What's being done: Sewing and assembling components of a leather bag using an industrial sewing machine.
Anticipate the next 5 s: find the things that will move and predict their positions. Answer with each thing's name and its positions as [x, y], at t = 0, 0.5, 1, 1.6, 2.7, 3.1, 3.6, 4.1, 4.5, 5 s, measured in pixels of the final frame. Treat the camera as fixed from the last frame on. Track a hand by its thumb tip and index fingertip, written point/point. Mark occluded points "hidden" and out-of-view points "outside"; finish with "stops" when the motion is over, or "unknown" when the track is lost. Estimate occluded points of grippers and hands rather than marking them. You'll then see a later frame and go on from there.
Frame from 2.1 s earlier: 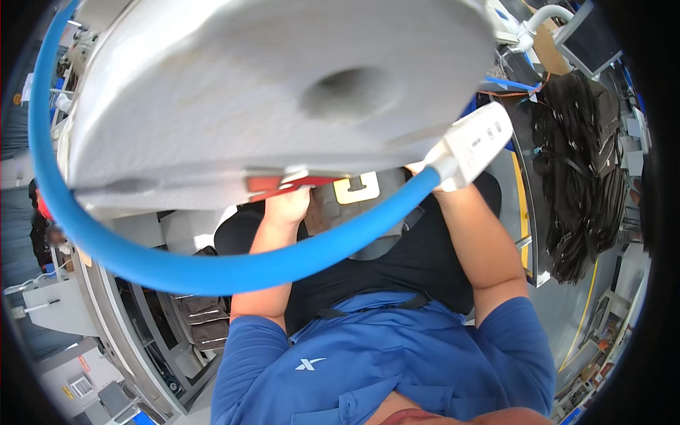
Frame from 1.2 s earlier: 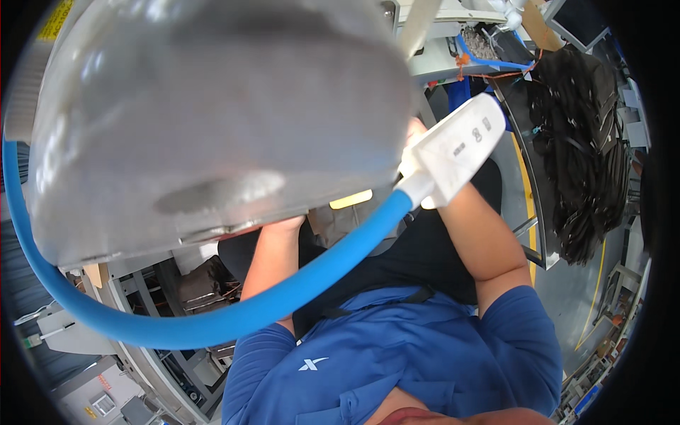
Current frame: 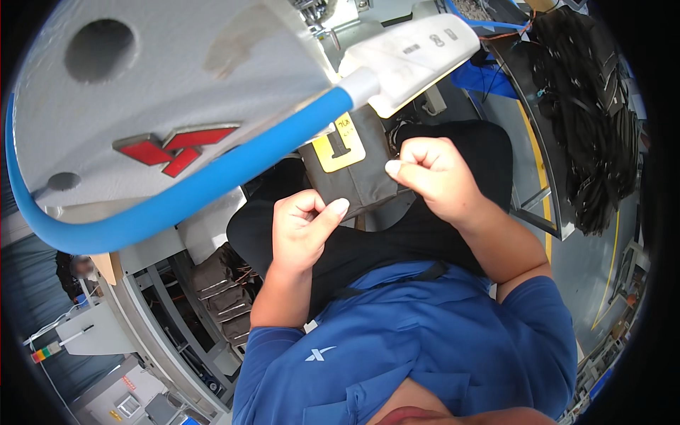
dark gray leather zipper bag: [353, 175] [351, 176] [354, 171] [365, 177] [363, 132] [366, 170] [369, 190] [369, 177] [364, 165] [366, 172]
left hand: [342, 203]/[329, 225] [342, 213]/[329, 229] [363, 213]/[356, 193] [363, 215]/[357, 201] [384, 206]/[343, 148] [361, 178]/[340, 139] [322, 139]/[316, 123] unknown
right hand: [385, 163]/[412, 184] [380, 173]/[406, 187] [393, 205]/[390, 190] [390, 208]/[394, 198] [377, 123]/[375, 113] [351, 130]/[358, 126] [351, 141]/[361, 140] [350, 138]/[361, 139] [347, 131]/[354, 139] [379, 153]/[364, 153]

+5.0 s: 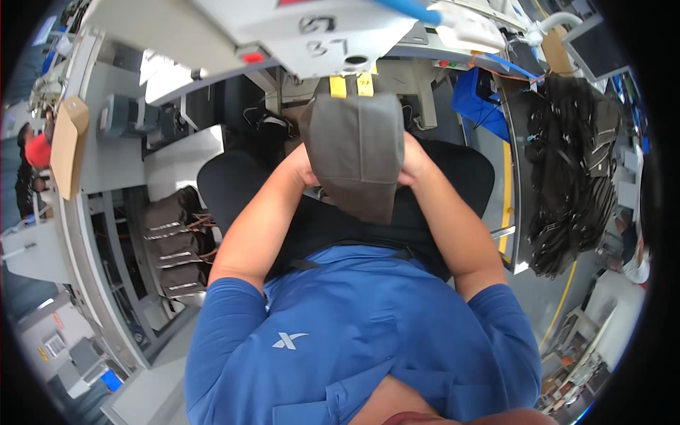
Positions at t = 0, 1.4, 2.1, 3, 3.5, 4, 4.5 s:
dark gray leather zipper bag: [354, 149] [399, 113] [272, 105] [263, 108] [262, 103] stops
left hand: [351, 143]/[362, 136] [330, 109]/[339, 99] [289, 101]/[314, 73] [313, 110]/[321, 91] [315, 105]/[322, 102] [321, 103]/[319, 100] [321, 100]/[329, 100]
right hand: [373, 134]/[358, 131] [376, 115]/[368, 94] [398, 112]/[388, 105] [396, 125]/[378, 121] [394, 102]/[388, 88] [397, 95]/[395, 83] [394, 96]/[388, 85]

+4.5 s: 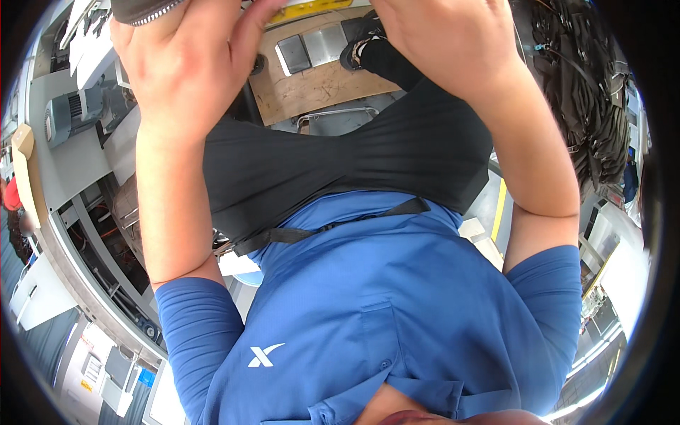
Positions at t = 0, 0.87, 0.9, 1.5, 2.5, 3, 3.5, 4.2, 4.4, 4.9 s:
dark gray leather zipper bag: [147, 10] [153, 2] [155, 2] [169, 0] [160, 5] [171, 4] [314, 24] [291, 27] [299, 22] [318, 25]
left hand: outside outside outside outside [246, 1]/outside [242, 11]/[234, 8] [110, 115]/[152, 15] [276, 44]/outside [294, 74]/[279, 34] [339, 77]/[339, 43]
right hand: outside outside outside outside outside [368, 2]/outside outside [332, 39]/outside [335, 65]/[331, 6] outside

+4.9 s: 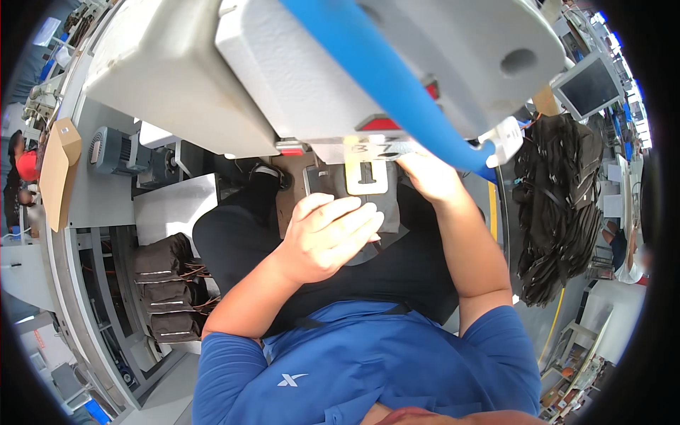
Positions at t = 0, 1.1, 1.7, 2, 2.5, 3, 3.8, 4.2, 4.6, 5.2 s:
dark gray leather zipper bag: [363, 200] [372, 201] [372, 202] [366, 203] [356, 198] [354, 202] [372, 173] [367, 196] [374, 169] [357, 203]
left hand: [370, 238]/[377, 221] [379, 237]/[380, 226] [368, 229]/[374, 211] [361, 230]/[361, 222] [341, 220]/[324, 239] [333, 225]/[317, 239] [318, 187]/[308, 208] [319, 192]/[308, 216] [321, 192]/[309, 217] [339, 227]/[330, 249]
right hand: [394, 146]/[386, 142] [391, 144]/[390, 147] [373, 158]/[385, 131] [389, 157]/[409, 152] [386, 200]/[395, 220] [383, 203]/[393, 225] [383, 159]/[383, 146] [364, 158]/[369, 165] [379, 219]/[393, 201] [376, 239]/[371, 220]

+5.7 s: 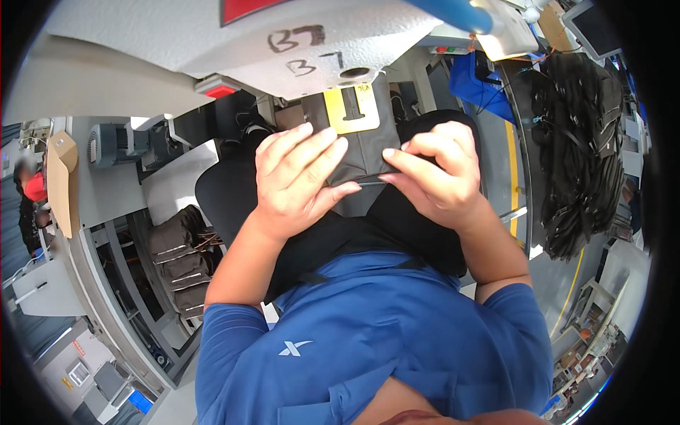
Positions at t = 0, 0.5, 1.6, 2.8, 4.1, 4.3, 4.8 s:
dark gray leather zipper bag: [356, 149] [355, 146] [364, 135] [356, 144] [431, 88] [423, 116] hidden
left hand: [351, 182]/[335, 148] [348, 184]/[347, 162] [363, 188]/[332, 118] [315, 186]/[303, 150] [326, 143]/[328, 125] [321, 139]/[320, 129] [319, 120]/[323, 117]
right hand: [394, 179]/[394, 154] [397, 182]/[403, 166] [378, 86]/[384, 93] [373, 79]/[355, 97] [407, 116]/[407, 108] [397, 115]/[399, 111] [392, 123]/[403, 112]

